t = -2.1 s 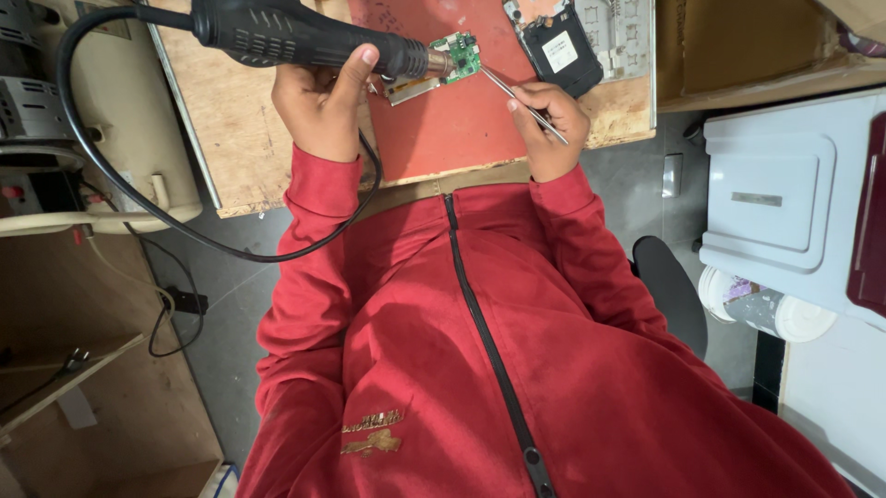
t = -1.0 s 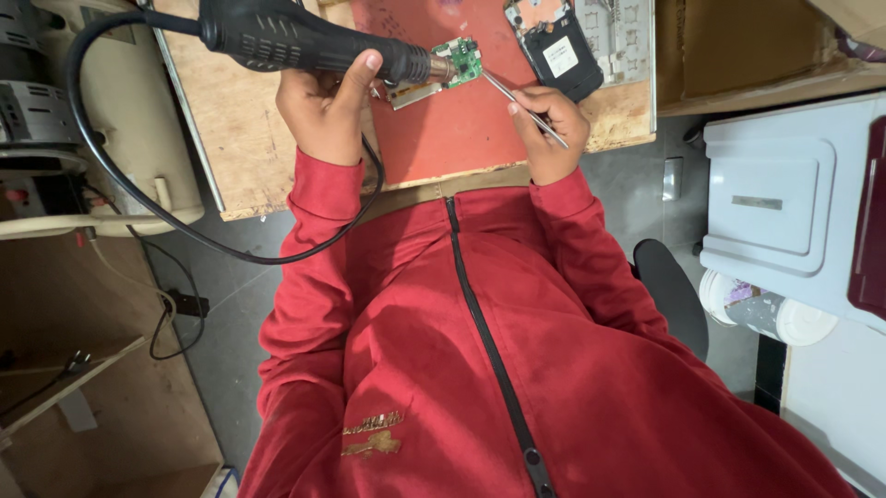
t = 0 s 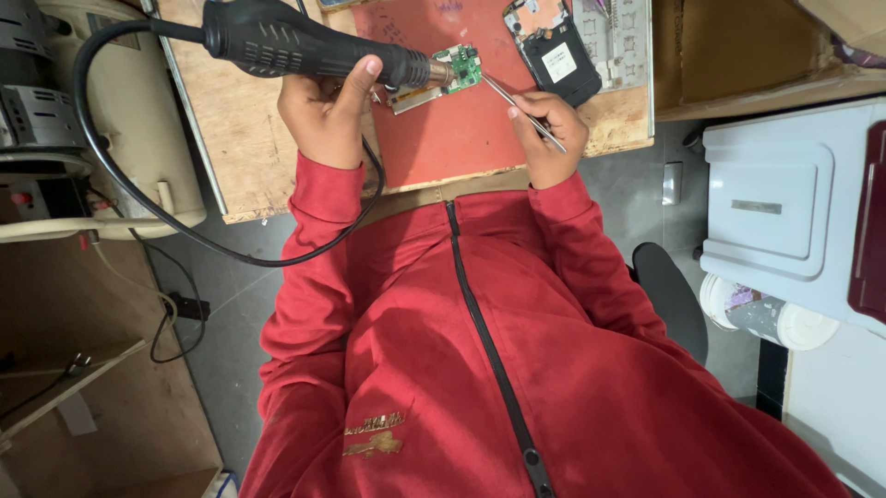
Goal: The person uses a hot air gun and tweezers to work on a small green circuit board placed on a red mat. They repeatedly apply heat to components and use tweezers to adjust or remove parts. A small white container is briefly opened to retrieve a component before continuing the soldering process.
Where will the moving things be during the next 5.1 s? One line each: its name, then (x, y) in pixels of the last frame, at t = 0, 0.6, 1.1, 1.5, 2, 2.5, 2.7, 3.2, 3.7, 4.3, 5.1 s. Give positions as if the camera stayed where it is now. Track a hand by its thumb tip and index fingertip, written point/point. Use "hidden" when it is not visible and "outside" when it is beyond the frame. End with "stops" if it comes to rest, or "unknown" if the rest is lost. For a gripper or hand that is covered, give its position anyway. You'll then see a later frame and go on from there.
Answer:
black hot air gun: (318, 50) (318, 49) (322, 51) (328, 54) (346, 61) stops
left hand: (370, 63)/(344, 53) (371, 62)/(345, 52) (375, 65)/(348, 53) (381, 67)/(356, 57) (395, 73)/(379, 66) (393, 74)/(376, 67) (393, 73)/(375, 65) stops

